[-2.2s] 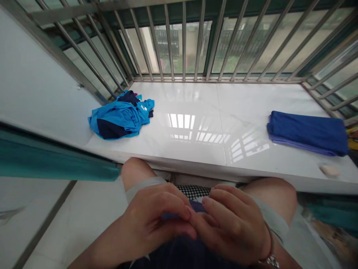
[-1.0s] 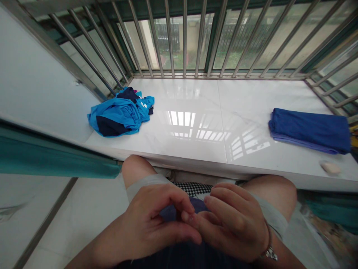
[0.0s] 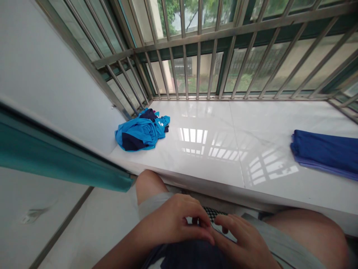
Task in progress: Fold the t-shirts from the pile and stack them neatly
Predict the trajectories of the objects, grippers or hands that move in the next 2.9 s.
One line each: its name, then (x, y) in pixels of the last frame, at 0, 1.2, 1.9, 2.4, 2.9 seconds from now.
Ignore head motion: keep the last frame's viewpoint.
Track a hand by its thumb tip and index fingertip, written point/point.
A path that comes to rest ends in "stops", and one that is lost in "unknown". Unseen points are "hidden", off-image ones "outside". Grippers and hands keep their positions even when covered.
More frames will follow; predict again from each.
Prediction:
bright blue t-shirt with white logos: (143, 130) hidden hidden (271, 207) (228, 168)
right hand: (219, 230)/(208, 227) (227, 236)/(217, 226) unknown

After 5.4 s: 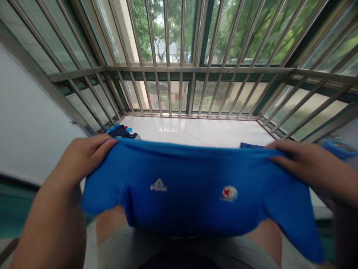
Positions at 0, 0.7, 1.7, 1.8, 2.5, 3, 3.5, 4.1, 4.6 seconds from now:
bright blue t-shirt with white logos: (196, 194) (195, 163) (193, 171) (193, 172) (189, 171) (187, 172) (189, 172) (188, 172) (185, 172)
left hand: (122, 130)/(119, 136) (181, 162)/(180, 155) (156, 220)/(160, 207) (161, 213)/(164, 200) (174, 190)/(175, 174) (174, 180)/(172, 175) (176, 180)/(176, 169) (172, 158)/(172, 152) (154, 152)/(150, 152)
right hand: (254, 139)/(255, 142) (205, 169)/(205, 159) (203, 211)/(199, 196) (203, 206)/(200, 193) (201, 207)/(200, 190) (230, 167)/(234, 165) (234, 146)/(235, 146) (199, 154)/(201, 147) (199, 152)/(202, 145)

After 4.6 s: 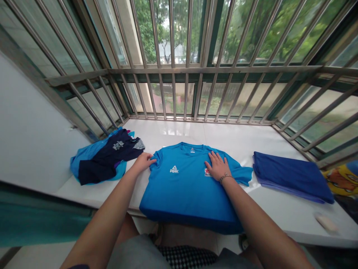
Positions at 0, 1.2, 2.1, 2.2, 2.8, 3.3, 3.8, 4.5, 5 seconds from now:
left hand: (155, 160)/(152, 160) (138, 157)/(137, 154) (182, 152)/(181, 144) (186, 152)/(183, 145) (180, 148)/(174, 143) (180, 148)/(173, 143) (196, 146)/(193, 146) (203, 144)/(202, 145) (203, 150)/(204, 145)
right hand: (205, 161)/(208, 153) (205, 161)/(208, 153) (205, 161)/(208, 153) (205, 162)/(208, 153) (205, 162)/(208, 153) (217, 155)/(221, 149) (213, 156)/(217, 149) stops

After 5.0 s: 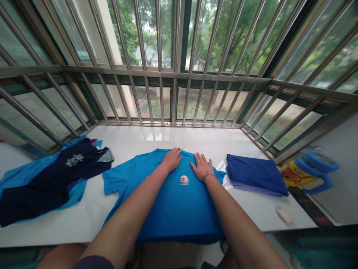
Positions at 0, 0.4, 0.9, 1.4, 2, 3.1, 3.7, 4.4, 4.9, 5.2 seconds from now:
bright blue t-shirt with white logos: (171, 195) (171, 195) (171, 195) (171, 195) (171, 195) (168, 196) (165, 197) (166, 196) (166, 196) (163, 196)
left hand: (180, 156)/(181, 151) (154, 155)/(155, 152) (152, 155)/(155, 153) (155, 156)/(152, 150) (154, 156)/(150, 150) (182, 164)/(181, 156) (178, 160)/(179, 160) (182, 165)/(179, 167) (189, 161)/(185, 160) (198, 156)/(197, 157)

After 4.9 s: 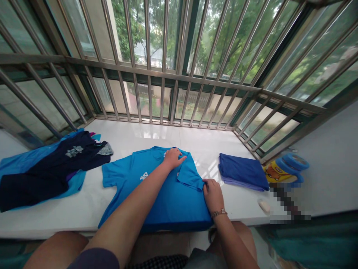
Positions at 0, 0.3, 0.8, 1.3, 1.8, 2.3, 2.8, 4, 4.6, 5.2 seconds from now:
left hand: (185, 157)/(182, 157) (194, 153)/(193, 155) (197, 167)/(197, 164) (196, 188)/(197, 184) (195, 204)/(196, 194) (118, 174)/(111, 182) (130, 195)/(134, 183) (117, 188)/(123, 184) (123, 177)/(128, 176) (139, 161)/(137, 154)
right hand: (205, 185)/(201, 181) (206, 185)/(202, 181) (205, 185)/(201, 182) (206, 186)/(202, 182) (208, 186)/(201, 183) (206, 185)/(202, 182) (206, 184)/(202, 182) (138, 150)/(140, 150) (144, 165)/(142, 162) (164, 176)/(163, 172)

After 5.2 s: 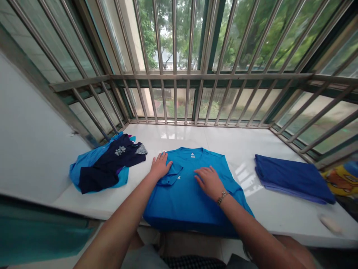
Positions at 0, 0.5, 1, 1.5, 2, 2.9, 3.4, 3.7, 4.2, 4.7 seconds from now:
bright blue t-shirt with white logos: (195, 189) (195, 188) (195, 185) (198, 190) (197, 194) (198, 186) (200, 193) (200, 195) (200, 195) (200, 199)
left hand: (170, 161)/(168, 154) (166, 156)/(162, 156) (174, 145)/(167, 148) (163, 169)/(158, 168) (160, 172)/(159, 172) (169, 146)/(168, 146) (160, 184)/(162, 184) (160, 189)/(162, 186) (148, 223)/(163, 209) (144, 221)/(151, 213)
right hand: (196, 177)/(194, 172) (218, 154)/(223, 158) (217, 150)/(220, 151) (236, 173)/(236, 173) (237, 181)/(233, 179) (226, 149)/(225, 148) (243, 193)/(238, 190) (245, 198)/(239, 192) (243, 235)/(240, 213) (269, 236)/(254, 223)

